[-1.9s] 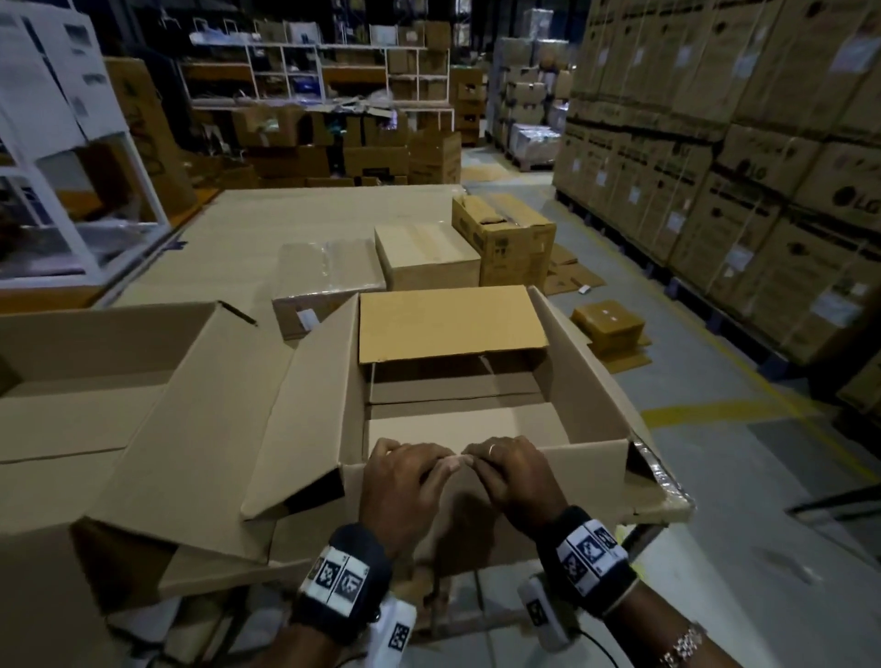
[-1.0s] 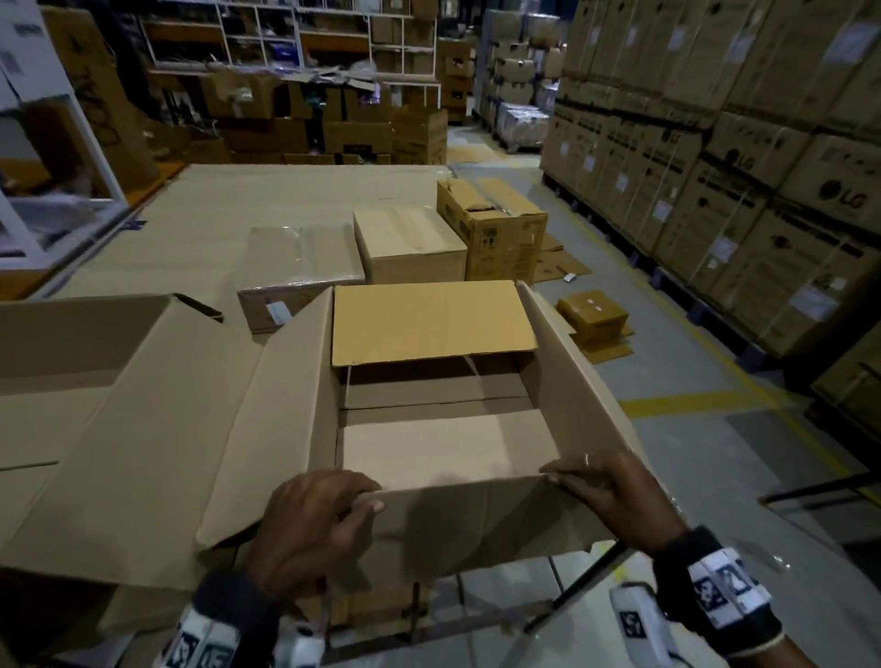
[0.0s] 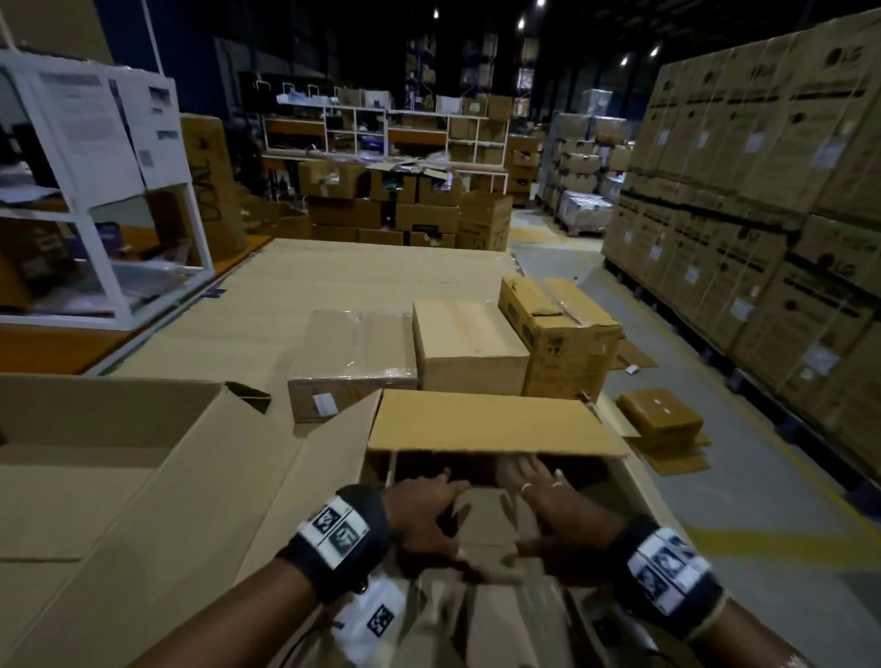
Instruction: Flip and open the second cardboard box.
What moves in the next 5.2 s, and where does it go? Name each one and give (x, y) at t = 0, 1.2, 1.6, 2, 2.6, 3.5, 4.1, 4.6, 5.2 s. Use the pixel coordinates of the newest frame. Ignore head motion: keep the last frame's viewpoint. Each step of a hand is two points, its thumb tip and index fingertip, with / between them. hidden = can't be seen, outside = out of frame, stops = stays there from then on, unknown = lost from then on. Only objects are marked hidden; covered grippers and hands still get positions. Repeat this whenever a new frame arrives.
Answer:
large cardboard box: (489, 537) (476, 490) (480, 496) (485, 560) (508, 610) (528, 636) (516, 589) (490, 565) (5, 648)
left hand: (465, 551)/(469, 479) (438, 391)/(454, 367) (429, 420)/(445, 378) (448, 490)/(451, 449) outside/(381, 634) (291, 596)/(259, 546) (308, 526)/(318, 450) (185, 498)/(192, 404) unknown
right hand: (511, 541)/(508, 461) (538, 407)/(529, 372) (549, 414)/(547, 384) (607, 486)/(600, 456) outside (815, 638)/(848, 578) (734, 521)/(742, 483) (767, 455)/(761, 418) (439, 438)/(452, 390)

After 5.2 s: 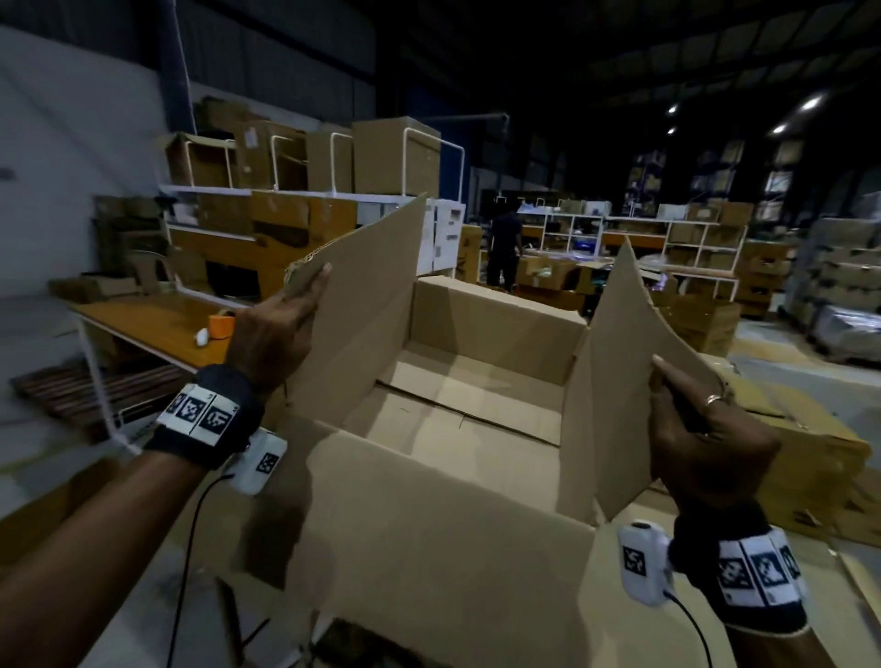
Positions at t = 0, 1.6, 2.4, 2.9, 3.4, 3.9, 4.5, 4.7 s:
large cardboard box: (454, 427) (323, 415) (333, 446) (343, 460) (343, 459) (345, 461) (329, 451) (329, 451)
left hand: (313, 308)/(326, 270) (202, 326)/(209, 308) (202, 371)/(199, 340) (190, 404)/(176, 399) (198, 435)/(219, 435) (194, 437)/(214, 439) (307, 482)/(333, 453) (404, 541)/(431, 494)
right hand: (657, 384)/(667, 365) (353, 347)/(369, 331) (363, 414)/(369, 389) (339, 493)/(375, 464) (262, 481)/(308, 495) (258, 474)/(307, 495) (357, 521)/(389, 498) (428, 592)/(467, 570)

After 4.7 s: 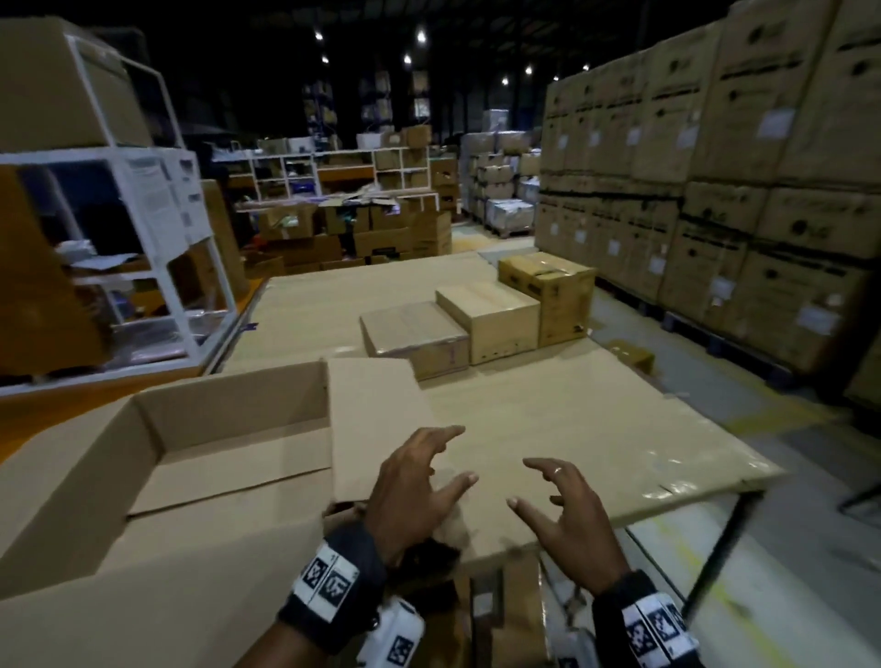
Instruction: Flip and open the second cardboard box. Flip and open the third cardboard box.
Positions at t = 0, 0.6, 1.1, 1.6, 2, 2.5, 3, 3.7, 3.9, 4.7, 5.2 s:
small taped cardboard box with purple markings: (414, 339) (414, 339) (414, 339) (415, 338) (418, 335) (427, 335) (460, 362) (538, 427) (539, 431) (541, 418) (532, 406)
left hand: (476, 479)/(469, 429) (507, 382)/(481, 363) (456, 340)/(433, 335) (423, 361)/(384, 358) (415, 353)/(387, 340) (432, 349)/(406, 326) (478, 393)/(443, 368) (547, 464)/(496, 457) (536, 444)/(494, 420) (547, 474)/(487, 426) (547, 475)/(483, 439)
right hand: (511, 501)/(522, 464) (557, 420)/(559, 389) (478, 335)/(481, 320) (454, 346)/(460, 333) (457, 349)/(460, 331) (477, 348)/(478, 331) (516, 375)/(513, 352) (612, 439)/(602, 422) (602, 434)/(602, 407) (626, 471)/(616, 412) (617, 465)/(617, 412)

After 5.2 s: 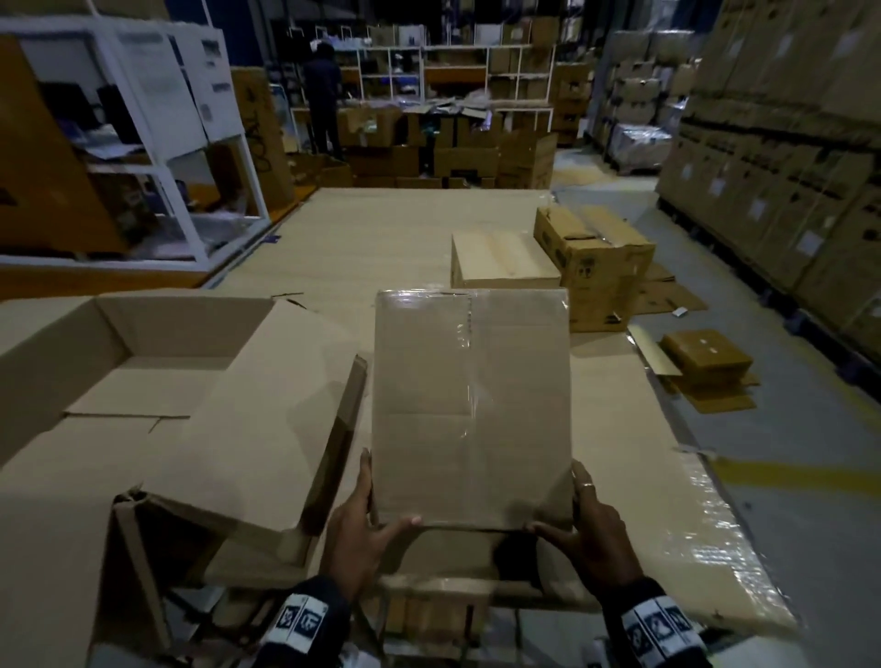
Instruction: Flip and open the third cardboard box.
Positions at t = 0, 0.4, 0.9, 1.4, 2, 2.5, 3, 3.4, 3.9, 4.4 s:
small taped cardboard box with purple markings: (472, 413) (490, 417) (498, 412) (499, 418) (495, 447) (489, 454) (476, 462) (523, 447) (528, 440) (520, 435)
left hand: (422, 518)/(366, 447) (424, 508)/(400, 455) (418, 337)/(364, 270) (425, 386)/(406, 324) (431, 528)/(417, 464) (417, 523)/(426, 497) (465, 464)/(482, 435) (565, 409)/(585, 397) (573, 421)/(578, 424) (555, 403)/(564, 397)
right hand: (528, 532)/(566, 460) (538, 515)/(567, 481) (588, 329)/(591, 317) (567, 390)/(594, 362) (561, 513)/(597, 464) (556, 518)/(575, 490) (541, 506)/(541, 464) (596, 456)/(602, 432) (589, 483)/(582, 463) (577, 431)/(565, 417)

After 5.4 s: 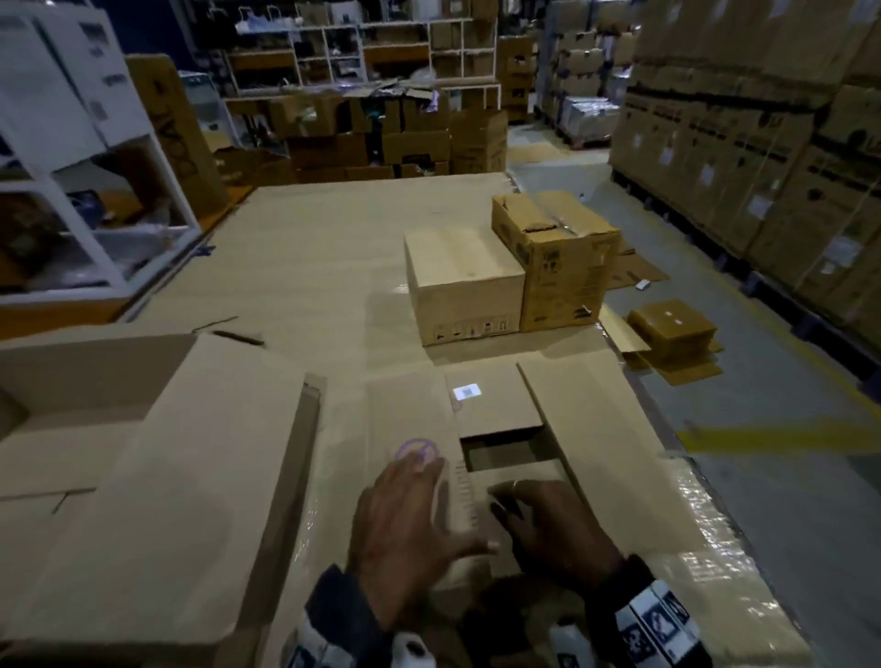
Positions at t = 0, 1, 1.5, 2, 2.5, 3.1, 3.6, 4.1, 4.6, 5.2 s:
small taped cardboard box with purple markings: (475, 468) (431, 491) (448, 491) (459, 466) (457, 479) (438, 547) (459, 534) (458, 531) (453, 530) (463, 514)
left hand: (503, 551)/(446, 452) (371, 552)/(347, 526) (366, 531)/(350, 526) (364, 484)/(364, 454) (392, 484)/(391, 445) (418, 588)/(385, 605) (420, 630)/(433, 580) (435, 588)/(429, 600) (408, 583)/(406, 606) (435, 484)/(417, 456)
right hand: (495, 506)/(486, 490) (377, 496)/(336, 504) (372, 490)/(354, 495) (377, 450)/(367, 444) (437, 481)/(467, 481) (494, 608)/(525, 643) (476, 648)/(470, 585) (452, 590)/(444, 589) (525, 582)/(511, 578) (453, 452)/(457, 442)

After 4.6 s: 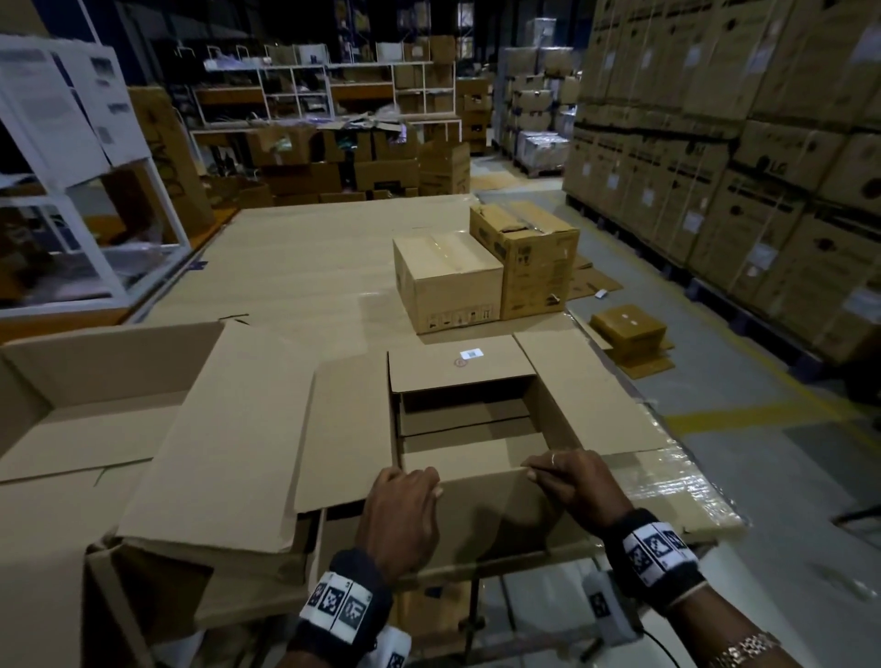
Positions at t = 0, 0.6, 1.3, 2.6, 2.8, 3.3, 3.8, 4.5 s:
small taped cardboard box with purple markings: (471, 441) (477, 431) (461, 392) (470, 437) (473, 437) (473, 447) (477, 443) (488, 429)
left hand: (438, 484)/(438, 501) (452, 412)/(434, 398) (437, 346)/(426, 329) (422, 362)/(415, 355) (417, 383)/(402, 371) (407, 493)/(384, 479) (409, 495)/(341, 466) (395, 421)/(390, 397)
right hand: (530, 470)/(518, 474) (468, 378)/(469, 374) (451, 344)/(444, 317) (482, 356)/(488, 346) (506, 375)/(516, 362) (549, 472)/(561, 453) (585, 472)/(602, 441) (597, 383)/(596, 371)

